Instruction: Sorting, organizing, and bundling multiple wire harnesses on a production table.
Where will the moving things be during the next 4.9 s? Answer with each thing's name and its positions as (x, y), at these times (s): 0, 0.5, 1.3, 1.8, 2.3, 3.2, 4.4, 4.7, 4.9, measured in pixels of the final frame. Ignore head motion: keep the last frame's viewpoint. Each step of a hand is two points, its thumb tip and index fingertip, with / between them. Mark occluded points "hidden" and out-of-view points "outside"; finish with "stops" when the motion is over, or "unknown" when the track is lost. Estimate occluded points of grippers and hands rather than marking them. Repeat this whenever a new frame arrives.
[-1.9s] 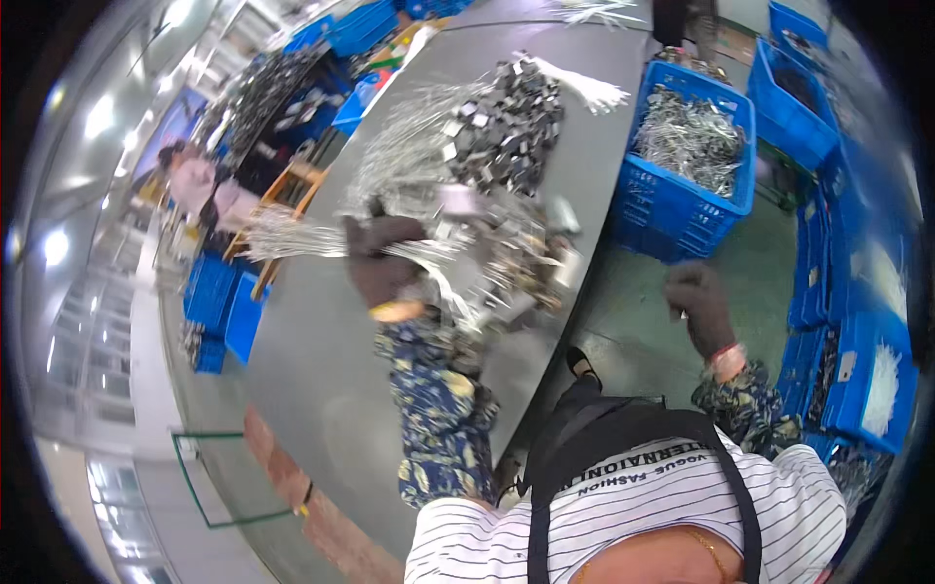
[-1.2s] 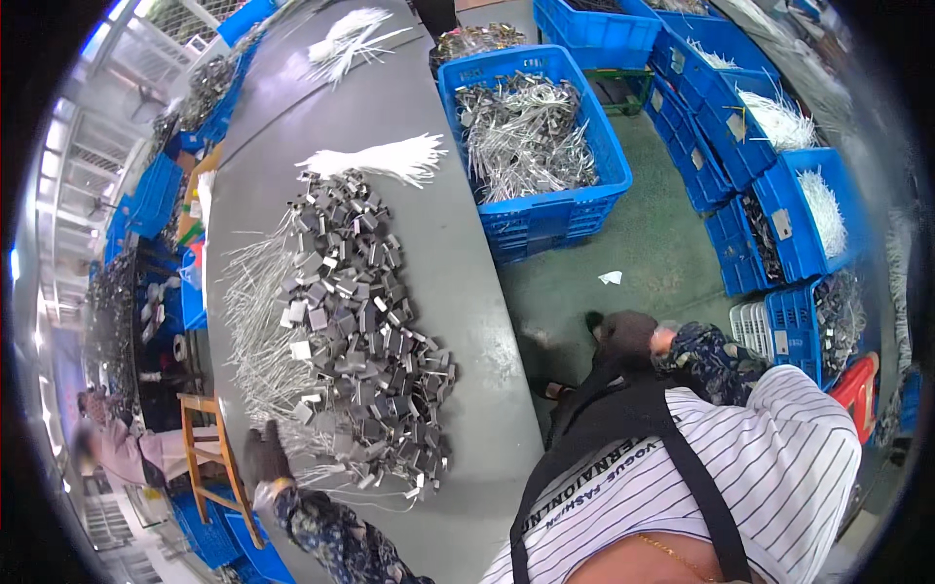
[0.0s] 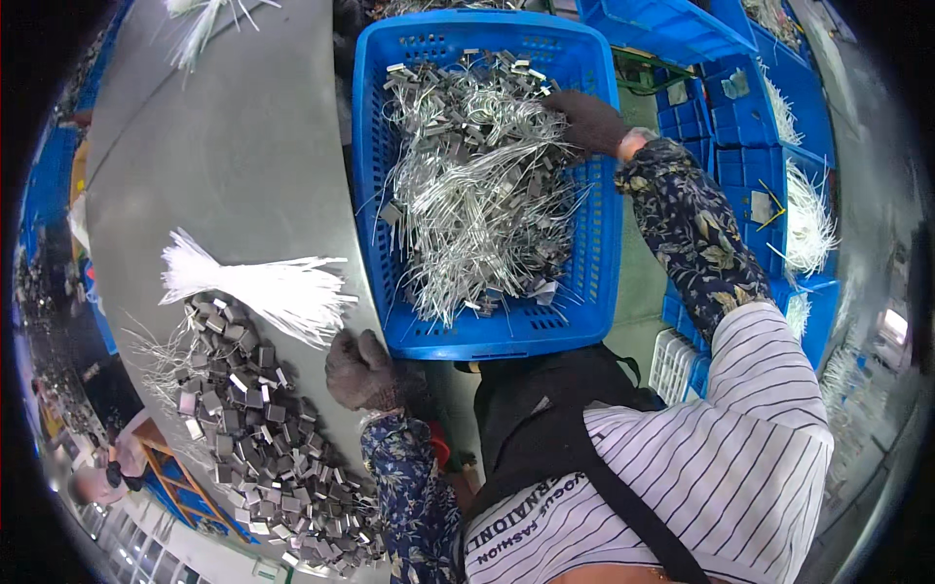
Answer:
slim bundle of silver wires with gray blocks: (489, 168) (498, 166) (491, 178) (485, 183) (483, 248) (633, 322) (642, 320) stops
tangled bundle of silver wires with gray blocks: hidden hidden hidden hidden hidden (437, 196) (456, 191) (478, 189) (470, 185)
left hand: (367, 333)/(344, 338) (372, 337)/(346, 340) (368, 336)/(349, 338) (363, 337)/(347, 335) (363, 334)/(349, 328) (460, 243)/(427, 234) (492, 225)/(451, 232) (493, 222)/(449, 219) (485, 224)/(457, 226)
right hand: (564, 127)/(544, 104) (556, 120)/(545, 105) (545, 144)/(531, 142) (547, 152)/(523, 146) (535, 246)/(520, 224) (650, 372)/(651, 347) stops

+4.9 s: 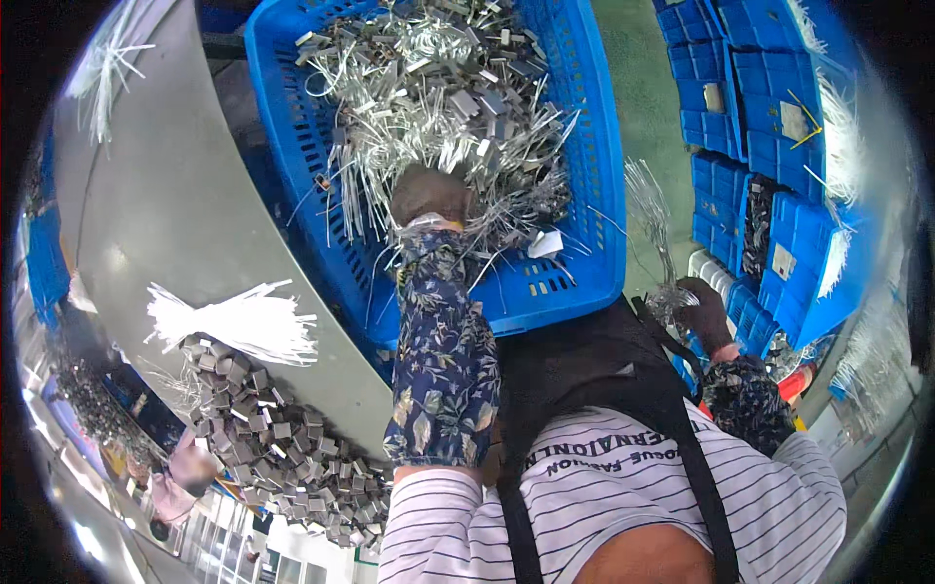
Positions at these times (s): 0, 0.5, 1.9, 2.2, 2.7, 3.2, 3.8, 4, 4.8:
slim bundle of silver wires with gray blocks: (665, 255) (659, 262) (645, 261) (646, 279) (639, 243) (641, 158) (544, 216) (565, 224) (549, 471)
tangled bundle of silver wires with gray blocks: (427, 139) (399, 131) (404, 144) (373, 210) (258, 463) (330, 529) (421, 553) (396, 488) (400, 513)
left hand: (458, 178)/(427, 186) (406, 174)/(398, 164) (431, 199)/(413, 198) (400, 245)/(366, 227) (281, 443)/(284, 428) (336, 517)/(324, 504) (417, 540)/(416, 537) (407, 474)/(400, 470) (556, 438)/(533, 454)
right hand: (676, 311)/(680, 287) (671, 312)/(674, 288) (654, 313)/(658, 288) (653, 307)/(657, 283) (650, 286)/(654, 258) (645, 231)/(646, 216) (578, 263)/(585, 254) (602, 279)/(603, 273) (557, 422)/(547, 424)

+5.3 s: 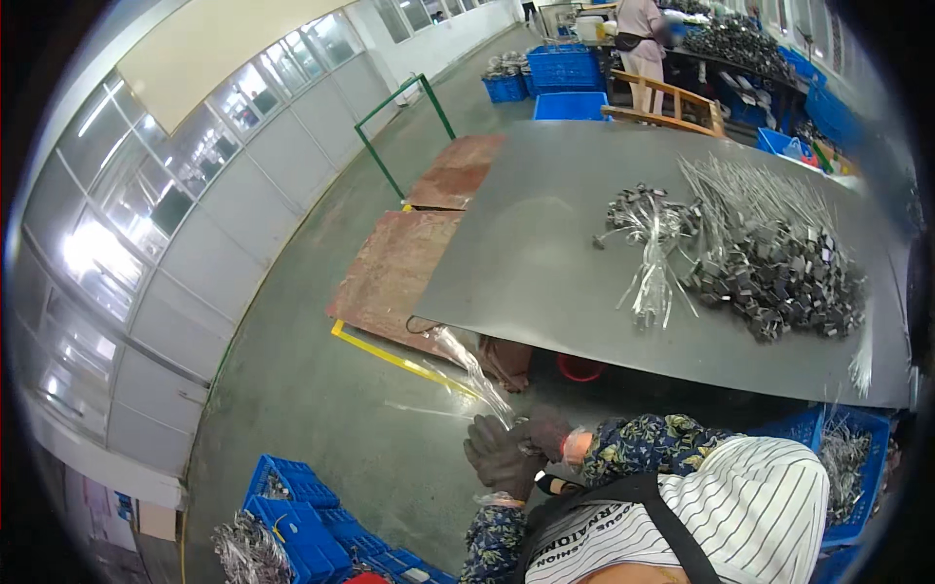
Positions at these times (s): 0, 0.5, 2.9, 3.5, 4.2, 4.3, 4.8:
slim bundle of silver wires with gray blocks: (489, 394) (487, 430) (487, 455) (505, 447) (415, 450) (416, 454) (418, 472)
left hand: (545, 449)/(490, 418) (540, 456)/(493, 439) (472, 452)/(475, 443) (493, 491)/(486, 495) (453, 431)/(447, 425) (447, 438)/(447, 435) (451, 466)/(449, 462)
right hand: (512, 435)/(511, 435) (534, 454)/(524, 443) (492, 443)/(493, 447) (550, 367)/(553, 360) (431, 449)/(427, 444) (430, 458)/(425, 453) (446, 477)/(426, 481)

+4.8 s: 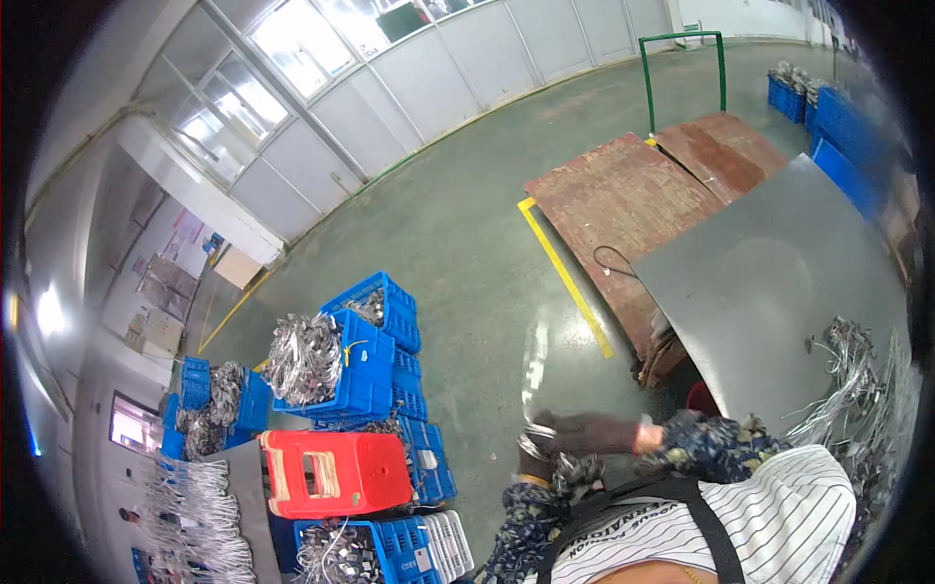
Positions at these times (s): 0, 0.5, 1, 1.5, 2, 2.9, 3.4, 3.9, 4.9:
slim bundle of silver wires with gray blocks: (535, 423) (556, 442) (540, 467) (550, 388) (549, 418) (595, 438) (646, 354) (755, 384) (742, 369)
left hand: (561, 432)/(560, 425) (567, 435)/(564, 429) (488, 490)/(485, 482) (567, 424)/(561, 423) (571, 433)/(563, 421) (588, 473)/(579, 468) (650, 455)/(640, 427) (710, 433)/(710, 424) (614, 457)/(616, 458)
right hand: (564, 458)/(544, 447) (565, 476)/(553, 467) (627, 476)/(626, 470) (545, 424)/(549, 417) (540, 471)/(528, 465) (634, 406)/(615, 396) (661, 407)/(649, 402) (765, 339)/(761, 354) (764, 336)/(780, 337)

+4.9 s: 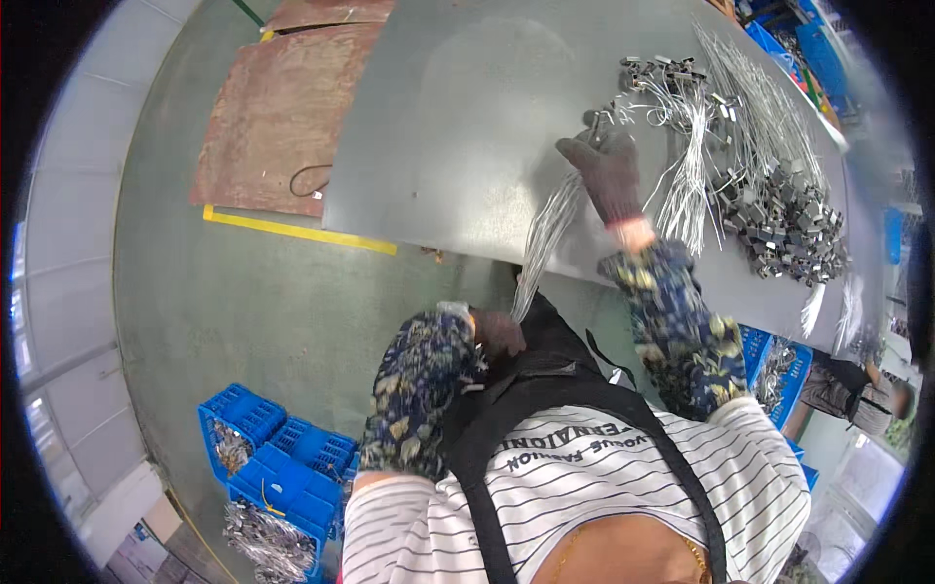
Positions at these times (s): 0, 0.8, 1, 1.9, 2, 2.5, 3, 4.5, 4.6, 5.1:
slim bundle of silver wires with gray blocks: (558, 212) (522, 274) (565, 248) (500, 73) (497, 80) (531, 67) (513, 120) stops
tangled bundle of silver wires with gray blocks: (690, 139) (690, 139) (690, 139) (690, 139) (690, 139) (648, 110) (695, 110) (678, 98) (680, 78) (678, 75)
left hand: (498, 345)/(499, 340) (451, 336)/(448, 326) (473, 327)/(476, 319) (492, 127)/(480, 143) (476, 128)/(462, 140) (509, 105)/(477, 84) (640, 111)/(633, 109) (623, 61)/(616, 44) (645, 44)/(642, 32) (638, 81)/(611, 56)
right hand: (549, 146)/(568, 124) (573, 210)/(565, 209) (529, 243)/(522, 238) (728, 250)/(719, 235) (728, 213)/(722, 204) (638, 133)/(656, 118) (708, 127)/(700, 107) (689, 162)/(669, 136) (685, 155)/(670, 133) (691, 157)/(671, 148)

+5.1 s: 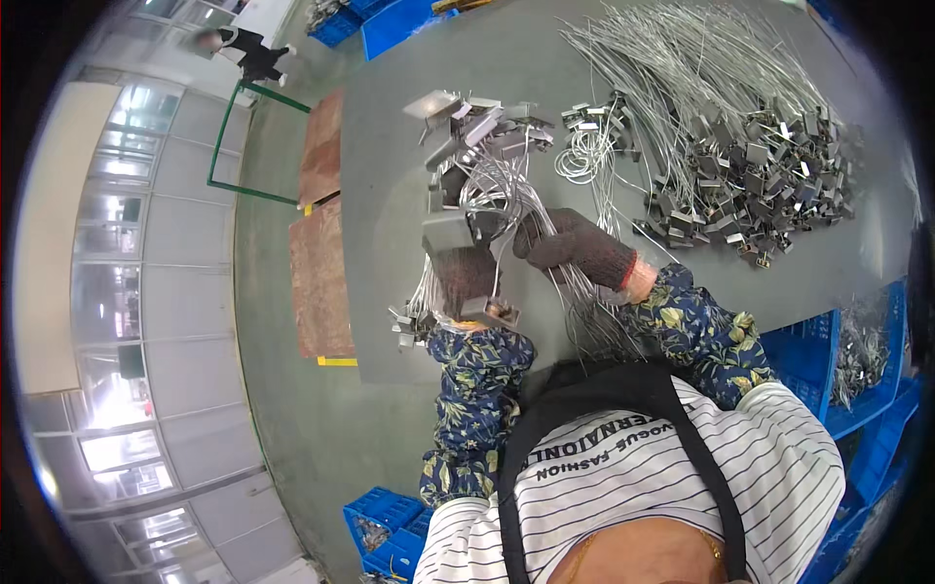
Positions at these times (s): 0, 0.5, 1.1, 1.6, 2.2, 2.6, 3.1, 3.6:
tangled bundle of silver wires with gray blocks: (500, 182) (446, 204) (426, 437) (439, 513) (448, 466) (508, 372) (492, 396) (518, 436)
left hand: (478, 212)/(460, 198) (459, 213)/(395, 190) (469, 424)/(403, 394) (491, 469)/(398, 455) (448, 481)/(439, 478) (530, 409)/(524, 407) (555, 412)/(540, 415) (538, 361)/(533, 360)
right hand: (537, 253)/(527, 250) (569, 234)/(571, 182) (457, 443)/(422, 415) (475, 462)/(448, 445) (463, 455)/(448, 448) (517, 357)/(503, 362) (507, 371)/(498, 383) (513, 397)/(493, 398)

